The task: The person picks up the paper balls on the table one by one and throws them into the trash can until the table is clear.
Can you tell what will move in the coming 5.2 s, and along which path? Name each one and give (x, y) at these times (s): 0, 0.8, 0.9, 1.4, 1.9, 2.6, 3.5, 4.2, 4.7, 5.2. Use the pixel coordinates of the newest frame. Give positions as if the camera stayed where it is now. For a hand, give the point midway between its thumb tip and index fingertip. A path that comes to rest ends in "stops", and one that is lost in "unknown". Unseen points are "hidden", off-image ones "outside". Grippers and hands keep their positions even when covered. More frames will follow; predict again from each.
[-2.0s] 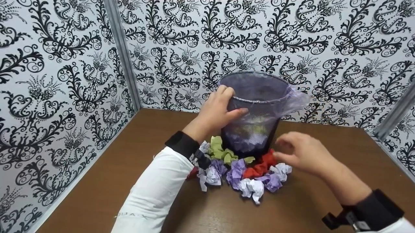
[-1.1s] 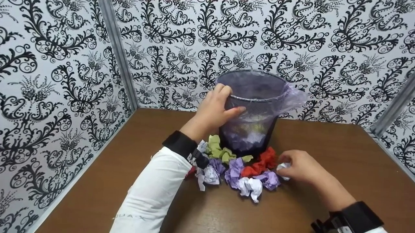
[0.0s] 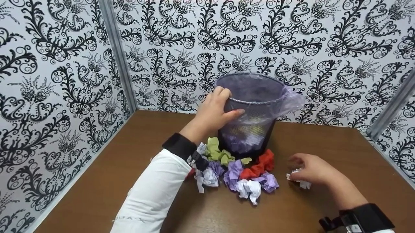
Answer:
white crumpled paper ball: (300, 179) (305, 179) (305, 179) (303, 172) (311, 156) (322, 130) (295, 63) (266, 65) (261, 78) hidden
right hand: (291, 171) (296, 174) (296, 174) (296, 166) (305, 146) (323, 122) (292, 57) (262, 59) (257, 73) (257, 74)

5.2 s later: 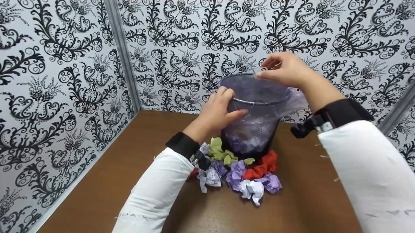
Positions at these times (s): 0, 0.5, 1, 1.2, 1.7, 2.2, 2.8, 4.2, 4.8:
red crumpled paper ball: (269, 161) (269, 161) (269, 161) (269, 161) (269, 161) (271, 163) (273, 163) (290, 147) (315, 126)
right hand: (260, 74) (289, 90) (294, 135) (284, 143) (273, 156) (272, 164) (274, 167) (291, 151) (313, 130)

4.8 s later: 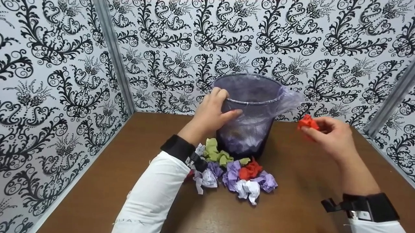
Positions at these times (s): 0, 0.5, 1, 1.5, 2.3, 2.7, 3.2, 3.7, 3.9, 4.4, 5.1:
red crumpled paper ball: (308, 124) (319, 111) (320, 70) (293, 44) (253, 68) (247, 94) hidden hidden hidden hidden hidden
right hand: (306, 128) (317, 114) (319, 76) (292, 47) (256, 72) (252, 87) (249, 89) (270, 117) (280, 135) (272, 171) (266, 187)

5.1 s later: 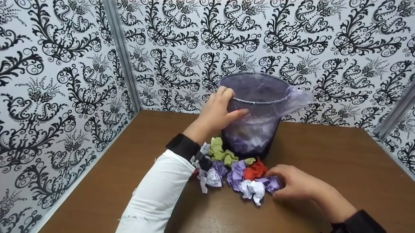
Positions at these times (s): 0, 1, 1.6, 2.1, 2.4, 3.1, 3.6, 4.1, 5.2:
purple crumpled paper ball: (272, 184) (277, 187) (283, 178) (295, 168) (303, 162) (311, 143) (320, 95) (303, 57) (253, 77)
right hand: (271, 188) (279, 191) (279, 182) (292, 172) (300, 167) (307, 148) (315, 103) (299, 65) (254, 81)

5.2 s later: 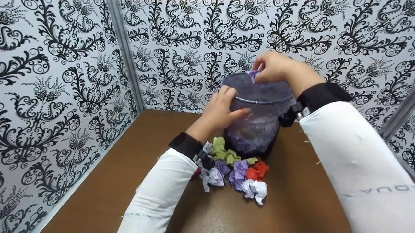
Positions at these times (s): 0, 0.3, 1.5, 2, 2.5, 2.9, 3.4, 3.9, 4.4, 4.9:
purple crumpled paper ball: (255, 76) (256, 86) hidden hidden hidden hidden hidden hidden hidden hidden
white crumpled paper ball: (255, 190) (255, 190) (255, 190) (255, 190) (255, 190) (253, 191) (255, 192) (256, 198) (257, 195) (269, 175)
right hand: (257, 80) (255, 89) (253, 136) (252, 172) (250, 189) (251, 191) (256, 194) (256, 198) (255, 194) (268, 175)

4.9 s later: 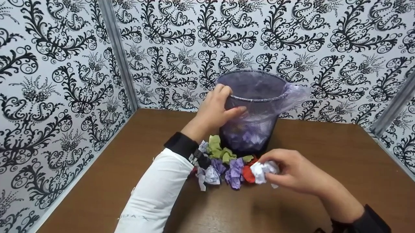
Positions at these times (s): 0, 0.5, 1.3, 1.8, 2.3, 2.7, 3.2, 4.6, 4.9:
white crumpled paper ball: (265, 172) (285, 141) (293, 71) (277, 51) (262, 64) (258, 81) (258, 92) hidden hidden
right hand: (263, 172) (285, 141) (294, 73) (277, 52) (263, 65) (260, 81) (262, 85) (258, 155) (254, 162)

